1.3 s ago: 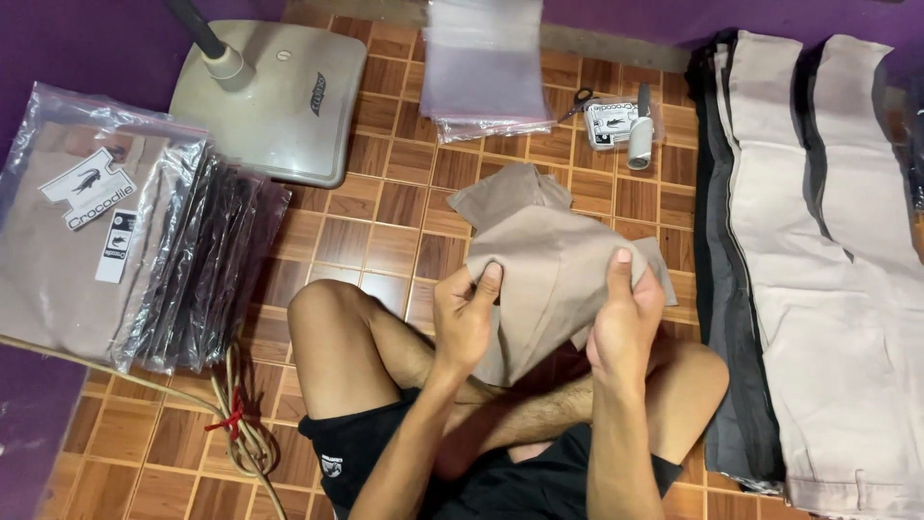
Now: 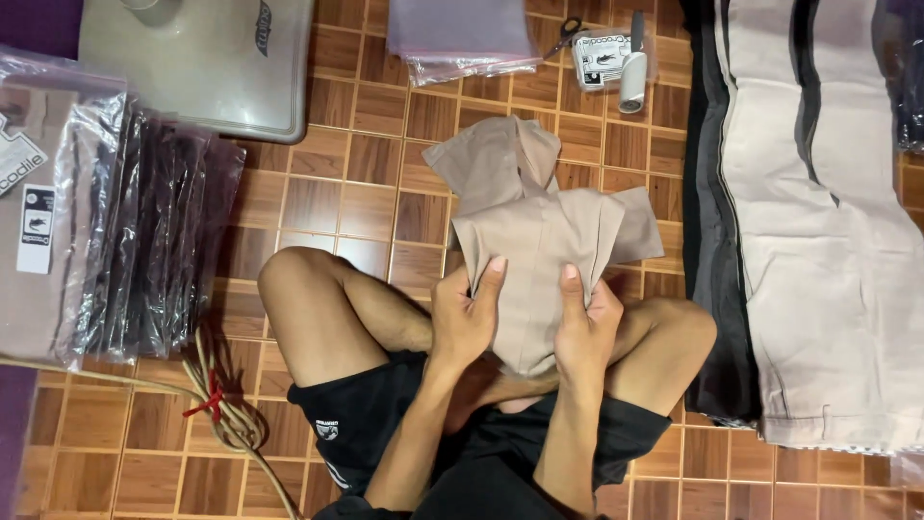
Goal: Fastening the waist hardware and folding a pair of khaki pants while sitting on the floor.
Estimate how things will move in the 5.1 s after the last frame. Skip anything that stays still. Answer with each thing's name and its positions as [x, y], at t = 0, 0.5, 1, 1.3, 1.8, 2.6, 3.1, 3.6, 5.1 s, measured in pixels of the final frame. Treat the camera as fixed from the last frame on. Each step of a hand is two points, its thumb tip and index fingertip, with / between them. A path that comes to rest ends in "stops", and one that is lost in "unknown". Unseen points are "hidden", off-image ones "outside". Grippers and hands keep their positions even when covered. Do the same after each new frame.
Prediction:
khaki pants: [531, 238] [505, 229] [513, 235] [503, 245] [497, 239] [488, 251] [489, 220] [492, 218] [497, 224]
left hand: [506, 260]/[493, 307] [469, 253]/[461, 224] [481, 255]/[485, 297] [459, 248]/[466, 288] [499, 257]/[498, 266] [434, 242]/[451, 259] [521, 330]/[458, 204] [495, 286]/[481, 273] [477, 301]/[481, 275]
right hand: [566, 263]/[556, 294] [505, 301]/[510, 311] [558, 275]/[552, 311] [526, 288]/[526, 300] [531, 272]/[515, 292] [524, 289]/[531, 300] [497, 314]/[504, 259] [503, 284]/[519, 264] [543, 305]/[548, 275]

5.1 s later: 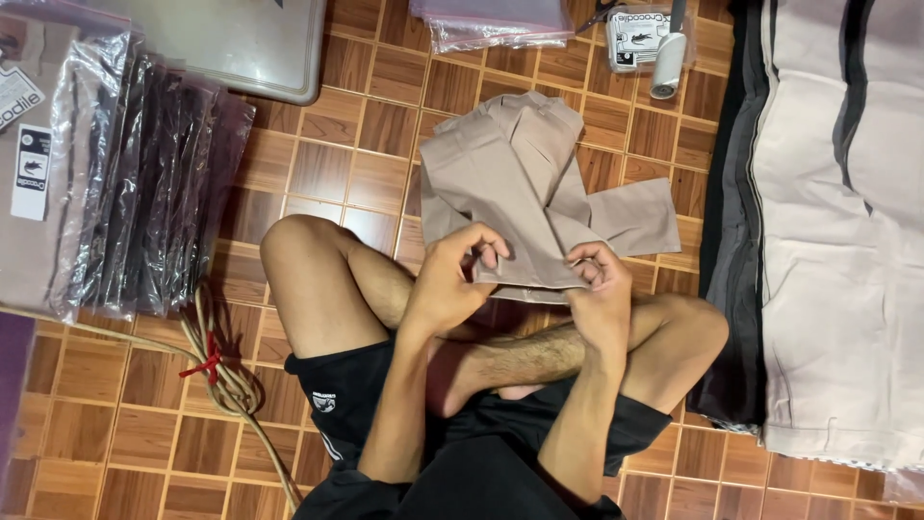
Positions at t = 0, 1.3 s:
khaki pants: [523, 199] [553, 224]
left hand: [495, 278]/[502, 251] [437, 186]/[444, 159]
right hand: [562, 288]/[570, 257] [737, 300]/[736, 280]

